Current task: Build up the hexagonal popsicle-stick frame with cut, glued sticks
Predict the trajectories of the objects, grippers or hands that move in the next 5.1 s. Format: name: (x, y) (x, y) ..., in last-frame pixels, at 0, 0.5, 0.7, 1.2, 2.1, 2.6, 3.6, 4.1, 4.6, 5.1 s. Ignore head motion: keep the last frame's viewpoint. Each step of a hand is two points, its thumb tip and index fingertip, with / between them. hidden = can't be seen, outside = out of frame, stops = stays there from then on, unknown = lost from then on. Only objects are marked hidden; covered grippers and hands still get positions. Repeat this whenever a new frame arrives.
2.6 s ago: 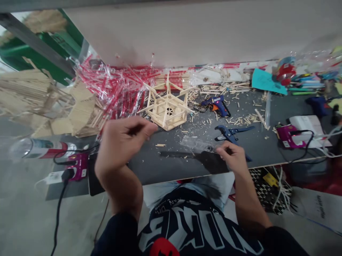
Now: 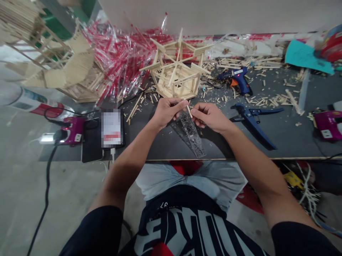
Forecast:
clear plastic ruler: (191, 134) (189, 131) (189, 129) (191, 129) (189, 130) (188, 132) (190, 128) stops

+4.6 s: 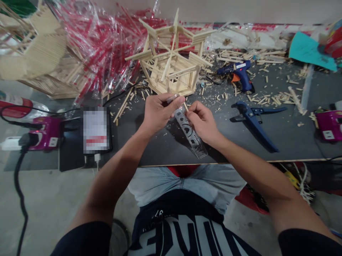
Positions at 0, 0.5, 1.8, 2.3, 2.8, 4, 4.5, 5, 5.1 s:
short wooden stick: (185, 107) (185, 106) (185, 106) (188, 108) (187, 110) (193, 105) stops
blue cutting pliers: (253, 119) (253, 119) (253, 119) (253, 119) (253, 119) (260, 121) (209, 117) (204, 118) (204, 118)
left hand: (192, 97)/(178, 111) (192, 97)/(177, 111) (189, 97)/(180, 108) (181, 105)/(186, 104) (176, 107)/(183, 111) (188, 110)/(191, 109) (188, 106)/(190, 106) (189, 108)/(191, 109) (188, 108)/(190, 110)
right hand: (184, 113)/(191, 116) (184, 113)/(191, 115) (184, 114)/(191, 113) (189, 112)/(194, 113) (186, 116)/(193, 116) (250, 124)/(258, 125) (210, 125)/(207, 126) (208, 128)/(204, 124) (204, 130)/(203, 123)

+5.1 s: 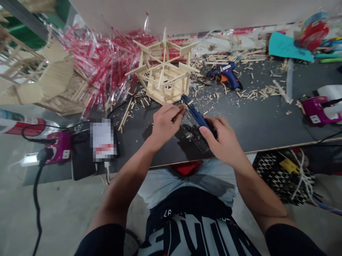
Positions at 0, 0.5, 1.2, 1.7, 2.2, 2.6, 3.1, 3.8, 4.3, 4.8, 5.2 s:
short wooden stick: (188, 105) (188, 106) (190, 106) (189, 106) (186, 107) (182, 103) (179, 90) (175, 75) hidden hidden hidden
blue cutting pliers: (198, 117) (198, 117) (199, 117) (198, 116) (196, 114) (218, 104) (227, 108) (223, 83) stops
hexagonal stick frame: (165, 74) (165, 74) (165, 74) (165, 74) (165, 74) (165, 74) (165, 74) (165, 74) (164, 72) (164, 81) (168, 82)
left hand: (184, 110)/(186, 111) (184, 111)/(187, 111) (185, 112)/(187, 112) (184, 111)/(186, 112) (181, 109)/(185, 110) (178, 106)/(183, 106) (160, 68)/(162, 72) (169, 74)/(169, 83) (165, 63)/(168, 72) (143, 70)/(142, 68) (150, 71)/(152, 68)
right hand: (200, 127)/(199, 122) (199, 129)/(200, 120) (202, 127)/(200, 120) (200, 125)/(200, 125) (199, 120)/(202, 131) (219, 114)/(220, 125) (222, 116)/(237, 109) (187, 61)/(182, 67) (172, 62)/(168, 67) (169, 56)/(167, 59) (174, 53)/(172, 58)

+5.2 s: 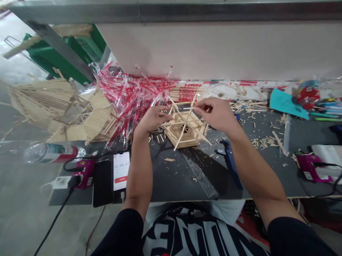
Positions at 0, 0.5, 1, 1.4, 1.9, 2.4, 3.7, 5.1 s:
left hand: (172, 118)/(172, 111) (177, 114)/(179, 108) (182, 111)/(185, 113) (182, 111)/(184, 114) (182, 111)/(185, 115) (181, 111)/(183, 114) (180, 110)/(183, 112) (180, 110)/(182, 109)

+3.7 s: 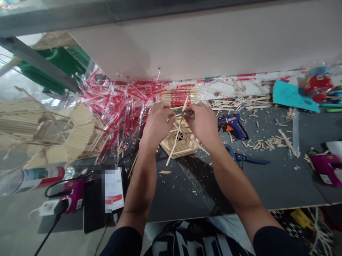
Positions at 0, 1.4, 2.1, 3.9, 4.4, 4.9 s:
left hand: (172, 116)/(176, 118) (173, 117)/(175, 115) (171, 117)/(171, 104) (174, 117)/(173, 111) (173, 116)/(174, 117) (172, 116)/(175, 116)

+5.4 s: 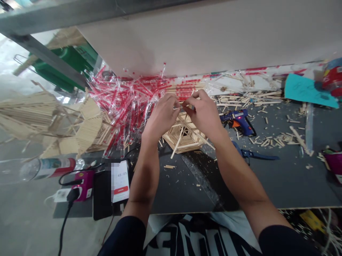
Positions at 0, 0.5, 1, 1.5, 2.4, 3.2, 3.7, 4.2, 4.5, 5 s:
left hand: (175, 110)/(179, 110) (176, 110)/(178, 110) (176, 110)/(177, 111) (176, 110)/(178, 111) (175, 108)/(178, 111) (177, 111)/(179, 113) (177, 111)/(180, 113) (167, 106)/(171, 107) (176, 111)/(181, 110) (177, 111)/(180, 112)

